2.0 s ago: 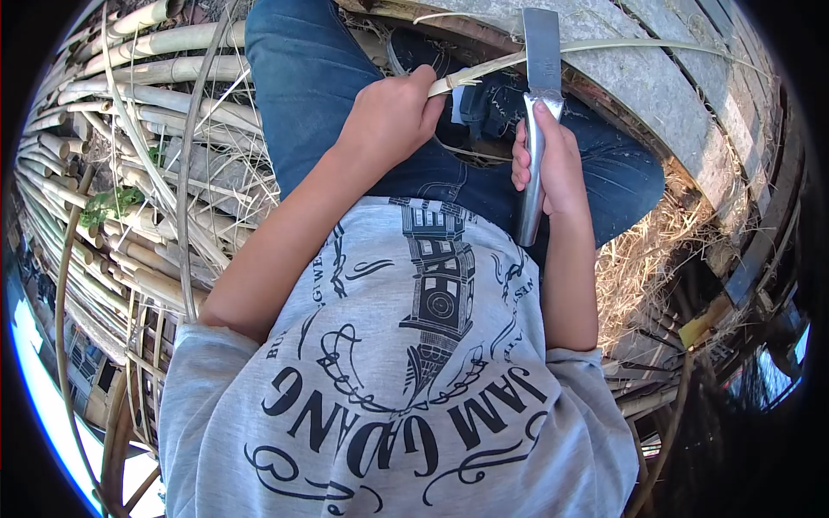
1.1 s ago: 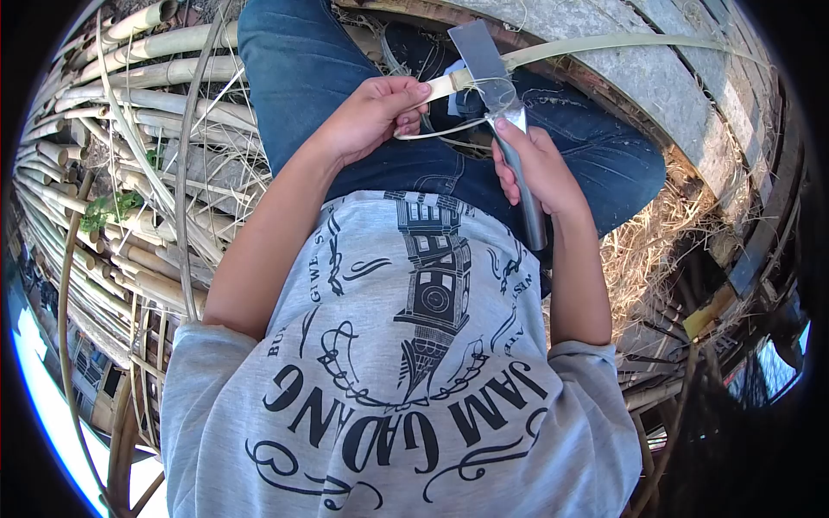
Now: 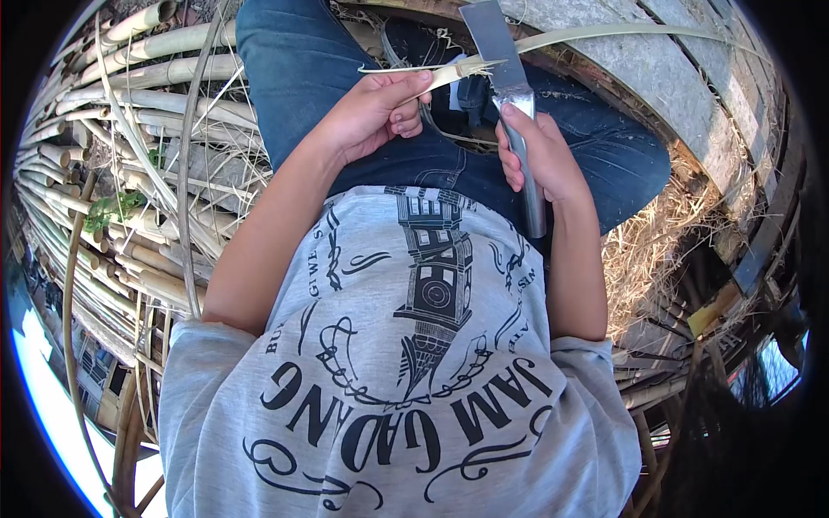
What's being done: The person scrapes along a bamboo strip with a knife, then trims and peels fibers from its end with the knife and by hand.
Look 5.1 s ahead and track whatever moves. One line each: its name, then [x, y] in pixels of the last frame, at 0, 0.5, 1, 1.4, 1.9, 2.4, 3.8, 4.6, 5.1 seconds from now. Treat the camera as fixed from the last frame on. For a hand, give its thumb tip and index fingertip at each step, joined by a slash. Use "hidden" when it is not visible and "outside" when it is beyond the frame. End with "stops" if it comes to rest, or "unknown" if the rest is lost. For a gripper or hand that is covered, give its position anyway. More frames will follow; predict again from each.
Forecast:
steel knife with broad blade: [512, 88] [508, 86] [502, 93] [502, 96] [561, 80] [545, 83] [533, 116] [541, 107] [573, 105]
long thin bamboo strip: [580, 31] [574, 30] [572, 33] [574, 35] [605, 48] [604, 46] [619, 43] [610, 42] [609, 37]
left hand: [426, 71]/[424, 98] [417, 71]/[413, 98] [417, 77]/[413, 105] [421, 77]/[417, 103] [435, 93]/[428, 114] [444, 86]/[436, 108] [460, 69]/[456, 102] [454, 63]/[460, 99] [446, 65]/[453, 101]
right hand: [510, 97]/[510, 140] [498, 99]/[510, 139] [496, 105]/[509, 147] [496, 112]/[508, 152] [499, 103]/[502, 103] [493, 109]/[495, 113] [488, 149]/[505, 169] [495, 139]/[509, 161] [524, 129]/[535, 150]

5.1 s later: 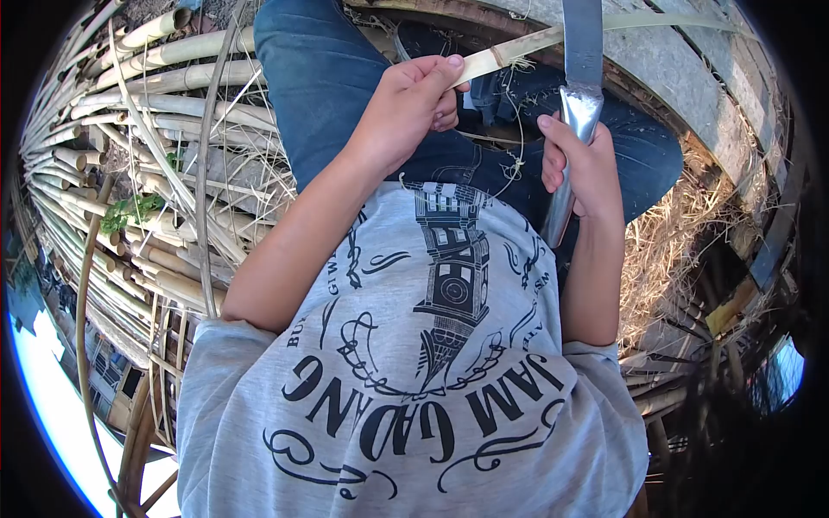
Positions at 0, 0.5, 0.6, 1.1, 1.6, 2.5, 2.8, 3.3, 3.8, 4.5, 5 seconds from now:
steel knife with broad blade: [582, 92] [548, 96] [538, 99] [543, 98] [543, 97] [493, 181] [484, 226] [612, 116] [549, 149] [575, 142] [569, 135]
long thin bamboo strip: [609, 22] [601, 23] [594, 22] [599, 25] [598, 23] [635, 31] [672, 39] [694, 85] [678, 75] [650, 86] [640, 73]
left hand: [458, 57]/[466, 92] [459, 54]/[467, 89] [455, 52]/[463, 86] [460, 57]/[468, 91] [464, 53]/[469, 86] [478, 67]/[477, 97] [490, 63]/[506, 99] [510, 122]/[507, 159] [506, 123]/[502, 155] [500, 131]/[500, 164] [502, 124]/[506, 160]
right hand: [537, 117]/[548, 138] [512, 129]/[527, 148] [500, 136]/[517, 153] [512, 131]/[524, 146] [510, 135]/[522, 145] [509, 211]/[528, 168] [500, 235]/[519, 205] [605, 166]/[633, 154] [542, 192]/[570, 166] [575, 169]/[596, 162] [567, 158]/[587, 154]

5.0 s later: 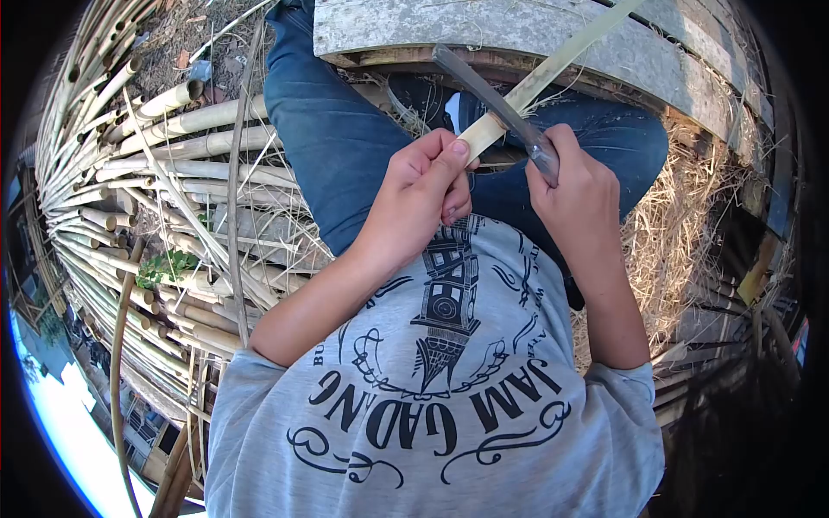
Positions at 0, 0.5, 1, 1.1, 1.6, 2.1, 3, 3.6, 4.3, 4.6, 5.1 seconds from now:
steel knife with broad blade: [528, 135] [578, 125] [538, 136] [543, 135] [701, 114] [556, 134] [580, 128] [570, 135] [570, 136] [558, 142] [548, 135]
long thin bamboo strip: [560, 60] [557, 55] [546, 67] [546, 68] [536, 72] [576, 79] [567, 85] [561, 79] [560, 85] [548, 80] [559, 87]
left hand: [462, 138]/[473, 166] [473, 133]/[483, 162] [466, 129]/[484, 158] [468, 128]/[485, 154] [448, 145]/[460, 174] [516, 166]/[501, 173] [509, 158]/[495, 159] [520, 155]/[506, 171] [523, 155]/[514, 165] [517, 151]/[506, 172] [517, 148]/[514, 151]
right hand: [532, 155]/[547, 146] [571, 149]/[589, 141] [554, 149]/[563, 139] [560, 146]/[567, 133] [691, 138]/[700, 142] [547, 158]/[559, 162] [585, 142]/[598, 142] [576, 158]/[589, 152] [582, 140]/[595, 135] [566, 162]/[577, 152] [565, 138]/[584, 122]

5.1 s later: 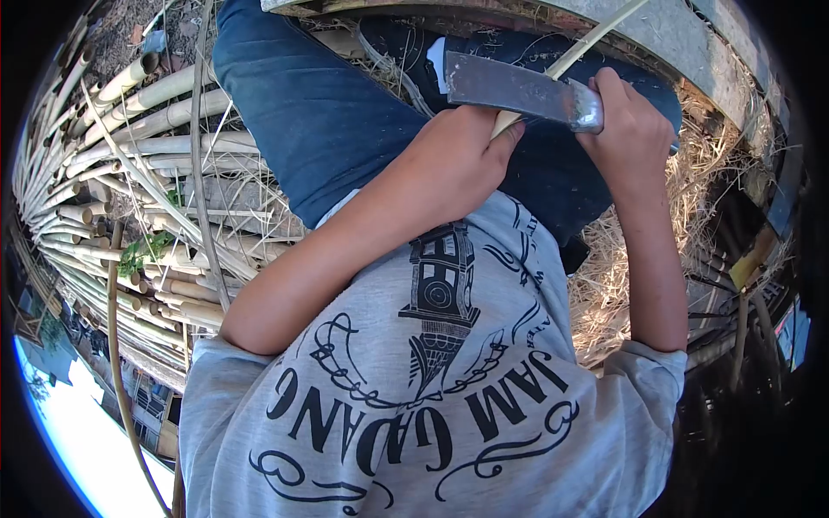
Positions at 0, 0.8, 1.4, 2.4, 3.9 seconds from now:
steel knife with broad blade: [554, 101] [548, 111] [691, 101] [693, 102] [689, 87]
long thin bamboo strip: [578, 51] [555, 50] [470, 55] [486, 57] [482, 48]
left hand: [518, 121]/[512, 121] [495, 124]/[482, 125] [401, 126]/[392, 132] [398, 152]/[386, 167] [329, 196]/[324, 198]
right hand: [575, 107]/[602, 94] [554, 138]/[569, 128] [682, 126]/[685, 143] [672, 125]/[675, 137] [689, 118]/[696, 135]

